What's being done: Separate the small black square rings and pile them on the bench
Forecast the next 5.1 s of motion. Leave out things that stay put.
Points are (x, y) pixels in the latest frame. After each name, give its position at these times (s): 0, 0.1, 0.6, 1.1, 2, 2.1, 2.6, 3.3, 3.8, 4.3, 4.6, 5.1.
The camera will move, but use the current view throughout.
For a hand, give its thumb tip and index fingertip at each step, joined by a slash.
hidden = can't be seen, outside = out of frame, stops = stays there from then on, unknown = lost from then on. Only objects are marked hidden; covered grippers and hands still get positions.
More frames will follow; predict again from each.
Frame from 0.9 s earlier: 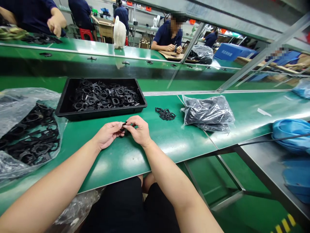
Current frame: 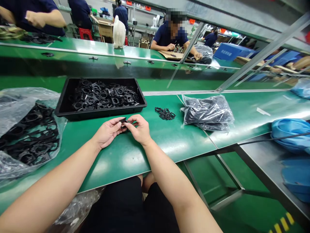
left hand: (123, 123)/(125, 118) (123, 124)/(125, 119) (124, 125)/(126, 120) (121, 121)/(125, 124) (126, 126)/(126, 123) (126, 126)/(126, 123) (125, 126)/(127, 127) (126, 127)/(127, 125) (126, 128)/(126, 127) (123, 126)/(124, 124) (122, 125)/(121, 117) (123, 123)/(119, 116)

